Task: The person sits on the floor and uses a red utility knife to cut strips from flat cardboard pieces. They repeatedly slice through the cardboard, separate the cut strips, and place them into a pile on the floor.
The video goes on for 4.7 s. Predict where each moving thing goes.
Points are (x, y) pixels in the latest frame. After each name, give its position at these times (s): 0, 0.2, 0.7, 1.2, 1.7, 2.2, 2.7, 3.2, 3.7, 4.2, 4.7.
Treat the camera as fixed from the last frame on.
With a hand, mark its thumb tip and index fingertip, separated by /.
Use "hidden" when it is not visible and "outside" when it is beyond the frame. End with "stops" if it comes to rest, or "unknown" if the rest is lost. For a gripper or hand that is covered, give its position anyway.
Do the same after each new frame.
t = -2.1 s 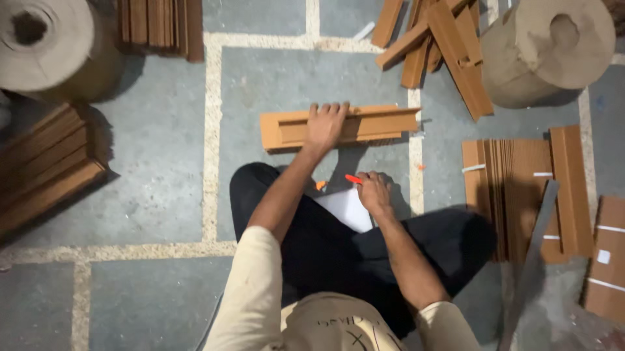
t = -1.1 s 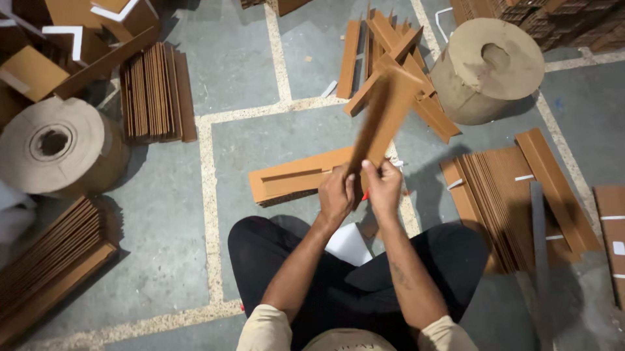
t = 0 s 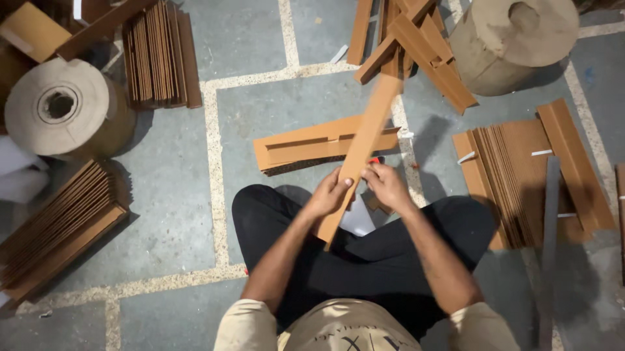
red utility knife: (375, 161) (375, 161) (375, 161) (375, 161) (375, 161) (375, 161) (375, 161) (375, 161) (375, 161) (375, 161) (346, 176)
notched cardboard template strip: (332, 146) (332, 146) (332, 146) (332, 146) (325, 151) (336, 172) (317, 147) (321, 143) (320, 146) (319, 145) (325, 152)
folded brown cardboard strip: (362, 156) (362, 173) (354, 122) (419, 39) stops
folded brown cardboard strip: hidden hidden hidden hidden (490, 184) (313, 132) (316, 142) (320, 136) (319, 139) (318, 138) (325, 145)
left hand: (350, 179)/(354, 174) (339, 182)/(337, 173) (347, 165)/(337, 142) (302, 170)/(293, 149) (298, 150)/(306, 142) (317, 169)/(320, 165) (294, 150)/(292, 137) (274, 145)/(258, 135) (256, 144)/(253, 140) (255, 144)/(250, 142) (293, 154)/(291, 133)
right hand: (364, 170)/(366, 177) (366, 196)/(373, 204) (354, 190)/(355, 177) (479, 152)/(491, 144) (491, 192)/(497, 184) (338, 126)/(334, 122) (367, 143)/(367, 131) (371, 136)/(375, 127) (374, 138)/(378, 132) (371, 138)/(377, 130) (348, 185)/(345, 178)

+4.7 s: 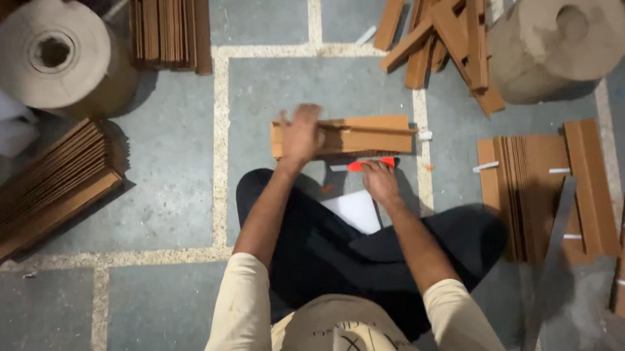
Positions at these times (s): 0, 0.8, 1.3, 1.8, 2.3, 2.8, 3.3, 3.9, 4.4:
red utility knife: (368, 165) (369, 152) (353, 143) (353, 130) (363, 151) (362, 139) (358, 126) (368, 184) (379, 181)
notched cardboard template strip: (352, 137) (349, 127) (351, 123) (354, 122) (351, 126) (350, 121) (348, 122) (350, 137) (354, 145)
folded brown cardboard strip: (352, 130) (353, 117) (356, 115) (360, 115) (359, 117) (360, 111) (362, 114) (359, 128) (356, 131)
left hand: (316, 134)/(317, 111) (335, 121)/(338, 119) (341, 120)/(344, 115) (345, 124)/(346, 114) (345, 118)/(343, 112) (347, 117)/(347, 111) (348, 121)/(349, 113) (346, 133)/(353, 126) (336, 147)/(343, 131)
right hand: (367, 173)/(365, 165) (368, 167)/(375, 154) (349, 157)/(359, 149) (350, 141)/(361, 136) (361, 159)/(371, 149) (357, 151)/(368, 149) (356, 136)/(367, 132) (364, 185)/(364, 176) (361, 135)/(361, 124)

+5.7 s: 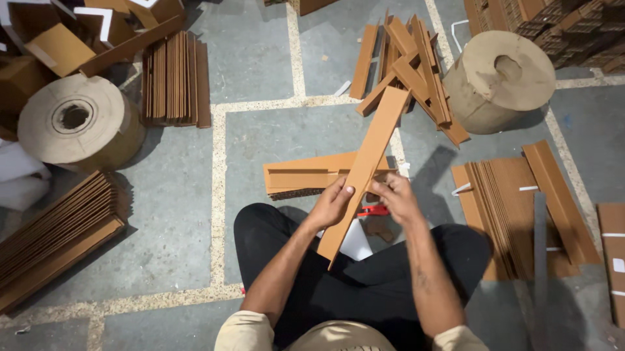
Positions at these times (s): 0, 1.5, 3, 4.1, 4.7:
notched cardboard template strip: (329, 178) (329, 178) (335, 191) (325, 165) (327, 166)
folded brown cardboard strip: (363, 175) (438, 64) stops
folded brown cardboard strip: hidden hidden (428, 138) (325, 159) (327, 160)
left hand: (351, 187)/(359, 181) (330, 207)/(321, 180) (306, 193)/(312, 182) (275, 158)/(250, 143) (264, 161)/(265, 159)
right hand: (373, 185)/(370, 184) (493, 118)/(509, 112) (463, 155)/(457, 147) (380, 167)/(388, 160) (385, 164)/(387, 164)

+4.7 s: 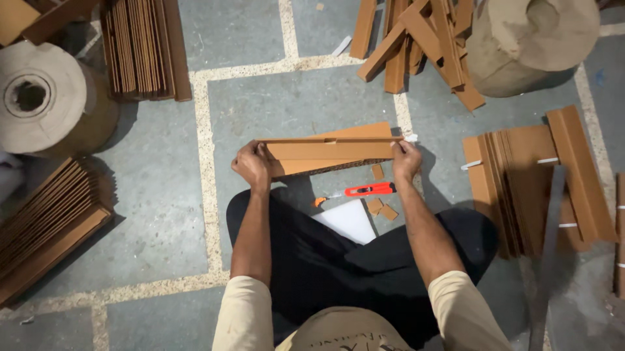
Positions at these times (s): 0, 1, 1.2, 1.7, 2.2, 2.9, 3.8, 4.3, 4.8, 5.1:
red utility knife: (367, 190) (355, 201) (362, 187) (343, 165) (339, 163) (340, 160) (346, 158) (345, 154) (352, 198) (362, 191)
notched cardboard template strip: (330, 148) (330, 157) (334, 150) (335, 147) (335, 145) (332, 146) (332, 147) (334, 150) (338, 156) (341, 162)
folded brown cardboard strip: (330, 141) (330, 151) (333, 145) (332, 139) (331, 137) (329, 138) (334, 136) (339, 140) (340, 148) (341, 152)
left hand: (260, 146)/(260, 144) (314, 148)/(317, 147) (319, 146)/(324, 142) (323, 147)/(323, 141) (327, 151)/(325, 138) (326, 144)/(325, 138) (335, 146)/(335, 138) (337, 146)/(336, 135) (325, 155)/(330, 137) (324, 170)/(331, 153)
right hand: (394, 143)/(397, 142) (370, 210)/(366, 200) (364, 205)/(371, 176) (340, 178)/(348, 165) (336, 174)/(346, 169) (342, 173)/(350, 163) (344, 168)/(354, 166) (346, 162)/(352, 143) (355, 193)/(351, 184) (345, 149)/(342, 144)

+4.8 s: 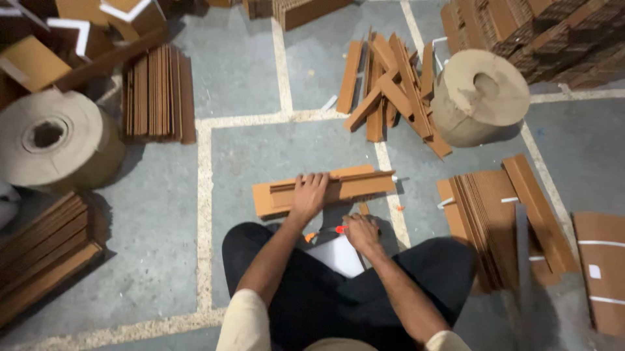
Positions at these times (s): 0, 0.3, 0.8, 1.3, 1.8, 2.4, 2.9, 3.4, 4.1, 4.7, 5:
notched cardboard template strip: (333, 189) (336, 194) (337, 205) (339, 197) (339, 197) (339, 197) (339, 197) (339, 197) (331, 202) (327, 204) (333, 208)
folded brown cardboard strip: (336, 179) (336, 184) (362, 143) (361, 206) (363, 213) (358, 224) (410, 121) (427, 82) stops
folded brown cardboard strip: hidden hidden hidden hidden hidden hidden hidden hidden (475, 228) (473, 229) (486, 188)
left hand: (321, 189)/(324, 173) (320, 202)/(326, 187) (338, 202)/(334, 184) (350, 221)/(354, 219) (352, 220)/(352, 222) (339, 234)/(337, 236) (354, 210)/(346, 186) (278, 226)/(269, 208) (298, 200)/(305, 193) (300, 202)/(304, 197) (312, 215)/(311, 200)
right hand: (348, 226)/(344, 218) (338, 184)/(336, 180) (381, 162)/(382, 165) (366, 214)/(365, 210) (362, 216)/(361, 217) (365, 264)/(363, 251) (411, 168)/(416, 160) (465, 238)/(476, 230) (462, 240)/(481, 240) (480, 245)/(484, 242) (509, 221)/(510, 214)

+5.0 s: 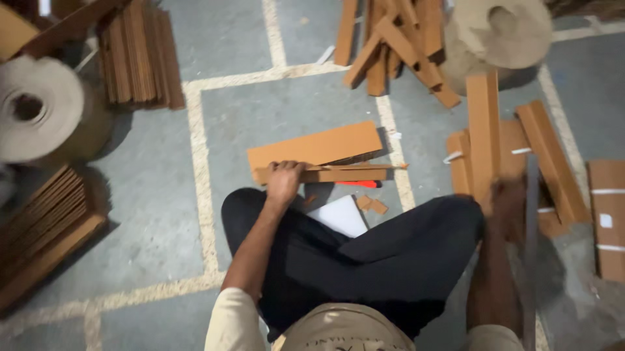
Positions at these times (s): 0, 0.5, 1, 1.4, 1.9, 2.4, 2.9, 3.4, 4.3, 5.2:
red utility knife: (357, 183) (357, 183) (357, 183) (357, 183) (357, 183) (357, 183) (338, 189) (332, 167) (317, 156) (327, 165)
notched cardboard template strip: (324, 174) (319, 174) (308, 163) (310, 163) (316, 159) (312, 151) (315, 157) (315, 148) (313, 144) (316, 154)
folded brown cardboard strip: (484, 141) (320, 153) (310, 154) (311, 154) (316, 151) (312, 146) (317, 149) (318, 140) (318, 138) (322, 144)
left hand: (304, 183)/(303, 168) (301, 174)/(303, 169) (258, 160)/(250, 140) (252, 162)/(243, 156) (249, 160)/(246, 157) (246, 159)/(244, 155) (297, 157)/(298, 141) (307, 146)/(308, 142) (313, 157)/(307, 141) (315, 147)/(315, 142)
right hand: (508, 174)/(509, 166) (349, 147)/(347, 143) (355, 156)/(370, 134) (362, 151)/(368, 147) (370, 149)/(374, 147) (367, 145)/(382, 132) (346, 190)/(343, 187) (333, 178)/(340, 168) (319, 169)/(328, 164) (328, 176)/(336, 172)

